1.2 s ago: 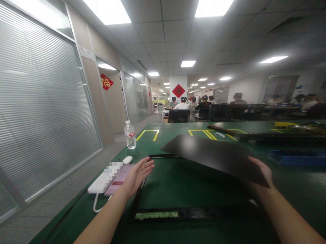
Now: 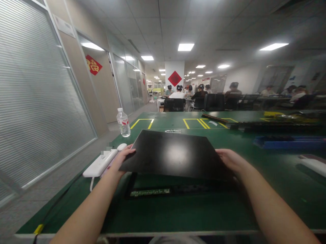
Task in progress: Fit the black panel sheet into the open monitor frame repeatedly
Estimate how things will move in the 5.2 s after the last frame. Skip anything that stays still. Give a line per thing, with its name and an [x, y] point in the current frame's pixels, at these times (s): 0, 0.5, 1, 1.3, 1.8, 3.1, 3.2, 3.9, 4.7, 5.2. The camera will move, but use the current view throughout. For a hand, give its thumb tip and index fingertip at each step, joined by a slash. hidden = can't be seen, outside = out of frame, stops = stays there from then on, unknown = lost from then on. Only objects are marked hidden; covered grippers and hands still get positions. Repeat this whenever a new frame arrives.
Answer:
left hand: [137, 151]/[138, 145] [136, 148]/[137, 145] [141, 151]/[138, 147] [141, 151]/[139, 148] [142, 153]/[140, 149] [146, 155]/[141, 152] [146, 155]/[141, 152] [146, 158]/[142, 154] stops
right hand: [214, 153]/[210, 153] [216, 150]/[213, 148] [217, 148]/[215, 147] [217, 147]/[215, 148] [219, 147]/[217, 148] [218, 150]/[218, 151] [218, 151]/[218, 151] [218, 152]/[217, 152] stops

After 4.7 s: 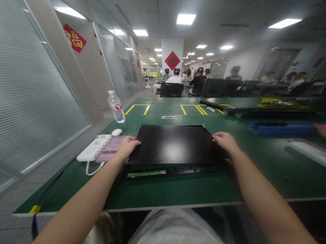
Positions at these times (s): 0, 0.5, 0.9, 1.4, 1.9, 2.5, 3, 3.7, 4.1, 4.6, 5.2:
left hand: [141, 142]/[137, 140] [141, 142]/[138, 140] [141, 142]/[139, 138] [140, 139]/[139, 136] [140, 144]/[138, 146] [140, 146]/[139, 146] [140, 146]/[139, 146] [145, 151]/[145, 142] [146, 158]/[148, 146] [141, 170]/[150, 148] [140, 170]/[153, 148]
right hand: [214, 139]/[212, 137] [215, 139]/[212, 138] [215, 139]/[212, 138] [215, 139]/[213, 138] [215, 139]/[212, 137] [216, 139]/[213, 138] [216, 139]/[213, 137] [216, 139]/[212, 138] [209, 139]/[205, 136] [207, 142]/[203, 140] [208, 142]/[203, 140]

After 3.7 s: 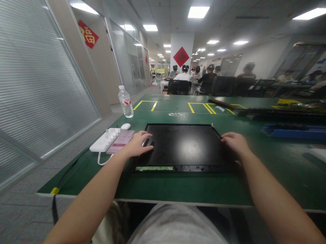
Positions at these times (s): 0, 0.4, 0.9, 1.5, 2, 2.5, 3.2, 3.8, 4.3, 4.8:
left hand: [152, 147]/[153, 137] [153, 153]/[155, 141] [148, 164]/[157, 144] [147, 164]/[160, 144] [149, 162]/[159, 144] [143, 142]/[147, 140] [143, 143]/[148, 141] [142, 143]/[148, 140] [146, 141]/[148, 141] [145, 141]/[147, 138]
right hand: [225, 139]/[221, 138] [218, 139]/[213, 136] [215, 142]/[210, 140] [215, 142]/[210, 140] [216, 142]/[211, 140] [222, 140]/[219, 139] [223, 145]/[218, 141] [221, 145]/[218, 141] stops

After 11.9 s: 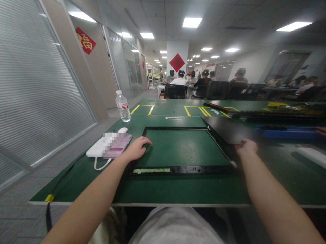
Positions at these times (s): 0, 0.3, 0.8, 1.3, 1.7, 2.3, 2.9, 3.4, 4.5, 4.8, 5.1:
black panel sheet: [235, 131] hidden hidden hidden [182, 134] [170, 135] [173, 138] [176, 140] [178, 141] stops
left hand: [143, 149]/[152, 146] [144, 148]/[152, 144] [145, 136]/[146, 133] [139, 130]/[145, 131] [137, 130]/[139, 127] [131, 128]/[133, 123] [137, 132]/[137, 127] [141, 134]/[139, 129] [143, 135]/[142, 131] [144, 137]/[143, 133] [147, 139]/[144, 136]

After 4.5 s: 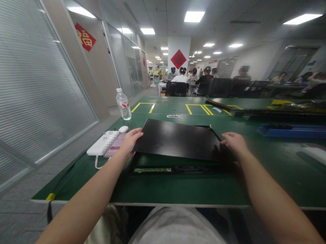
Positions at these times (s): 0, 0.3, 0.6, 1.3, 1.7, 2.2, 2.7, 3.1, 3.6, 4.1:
left hand: [144, 134]/[143, 129] [145, 135]/[144, 131] [148, 138]/[144, 134] [149, 141]/[146, 137] stops

